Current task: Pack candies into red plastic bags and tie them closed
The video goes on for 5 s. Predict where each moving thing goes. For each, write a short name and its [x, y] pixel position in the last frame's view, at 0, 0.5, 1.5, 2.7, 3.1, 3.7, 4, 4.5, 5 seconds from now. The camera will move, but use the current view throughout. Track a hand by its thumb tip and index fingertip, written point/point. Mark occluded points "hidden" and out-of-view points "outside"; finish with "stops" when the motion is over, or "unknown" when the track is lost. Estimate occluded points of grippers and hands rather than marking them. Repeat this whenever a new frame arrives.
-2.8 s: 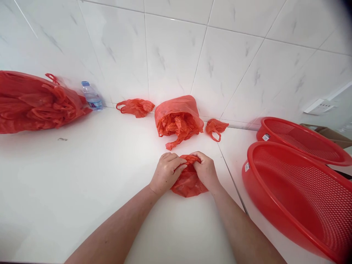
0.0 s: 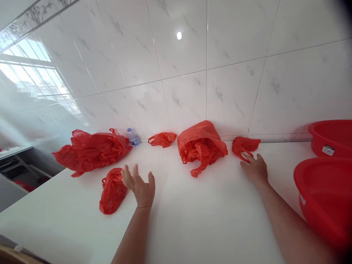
red plastic bag with loose handles: [245, 146] [234, 170] [205, 177] hidden [208, 193] [211, 207] [211, 209] [206, 205] [216, 200]
left hand: [150, 173]/[137, 165] [208, 191]/[209, 173] [176, 169]/[175, 171] [199, 190]/[203, 188] [193, 200]/[197, 190] [210, 205]/[214, 187] [208, 218]/[210, 184] [203, 210]/[208, 186] [194, 189]/[195, 182]
right hand: [242, 161]/[243, 153] [212, 181]/[209, 170] [229, 175]/[232, 181] unknown

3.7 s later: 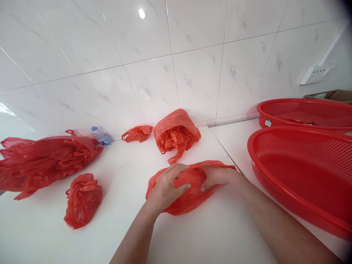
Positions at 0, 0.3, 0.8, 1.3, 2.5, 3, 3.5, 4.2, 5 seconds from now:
red plastic bag with loose handles: [188, 187] [189, 189] [185, 187] [192, 180] [190, 179] [190, 182] [189, 181] [187, 175] [187, 176]
left hand: [186, 186]/[189, 169] [187, 197]/[186, 168] [183, 192]/[186, 170] [172, 175]/[172, 169] [161, 183]/[162, 184] [160, 183]/[161, 183] [159, 177]/[161, 178] [155, 170]/[157, 169] [156, 168]/[158, 170]
right hand: [202, 189]/[196, 175] [200, 174]/[194, 171] [209, 151]/[205, 152] [220, 148]/[215, 148] [190, 187]/[189, 183] [195, 181]/[191, 179] [193, 186]/[188, 179] [189, 182]/[188, 176] [190, 180]/[189, 176]

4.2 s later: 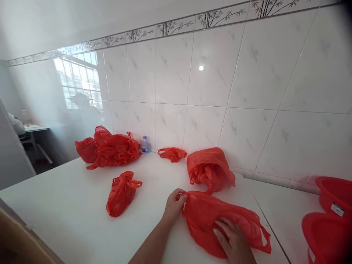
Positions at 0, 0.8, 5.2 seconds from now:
left hand: [186, 196]/[188, 196] [188, 195]/[189, 198] [191, 204]/[190, 203]

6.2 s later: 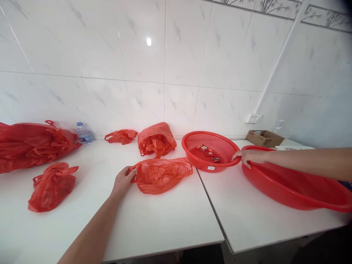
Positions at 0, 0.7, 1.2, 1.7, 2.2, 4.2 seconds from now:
red plastic bag with loose handles: [161, 175] [160, 178] [157, 188] [157, 183] [158, 183] [162, 180]
red plastic colander basket: [211, 151] [198, 147] [214, 162] [214, 158] stops
handful of wrapped candies: [206, 150] [206, 150] [206, 150] [206, 150] [213, 170] [200, 155]

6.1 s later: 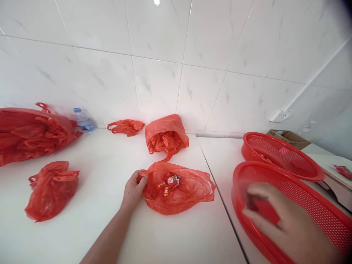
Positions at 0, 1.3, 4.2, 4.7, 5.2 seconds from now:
red plastic bag with loose handles: [177, 188] [176, 188] [179, 173] stops
handful of wrapped candies: [169, 184] [169, 184] [171, 177] stops
dark wrapped candy: [264, 222] [264, 222] [178, 169] stops
left hand: [148, 175]/[148, 173] [147, 176]/[149, 174] [157, 169]/[157, 169] [155, 169]/[155, 168] [156, 171]/[156, 172]
right hand: [248, 208]/[249, 195] [219, 210]/[219, 202] unknown

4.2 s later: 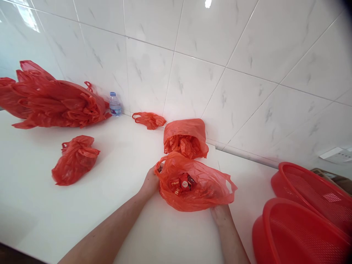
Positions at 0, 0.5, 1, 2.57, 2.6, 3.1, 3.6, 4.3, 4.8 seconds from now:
red plastic bag with loose handles: [191, 185] [191, 182] [190, 183] [195, 184] [196, 184] [193, 184] [197, 205] [184, 196] [184, 196]
handful of wrapped candies: [181, 185] [181, 185] [180, 185] hidden hidden [184, 184] [182, 187] [178, 192] [178, 192]
dark wrapped candy: [191, 180] [192, 181] [190, 181] hidden hidden hidden hidden [189, 187] [189, 187]
left hand: [169, 172]/[169, 172] [167, 171]/[167, 170] [167, 174]/[167, 174] [164, 168]/[164, 170] [165, 168]/[164, 170] [162, 167]/[162, 163] [186, 200]/[191, 196] [173, 200]/[180, 174] [172, 193]/[176, 175]

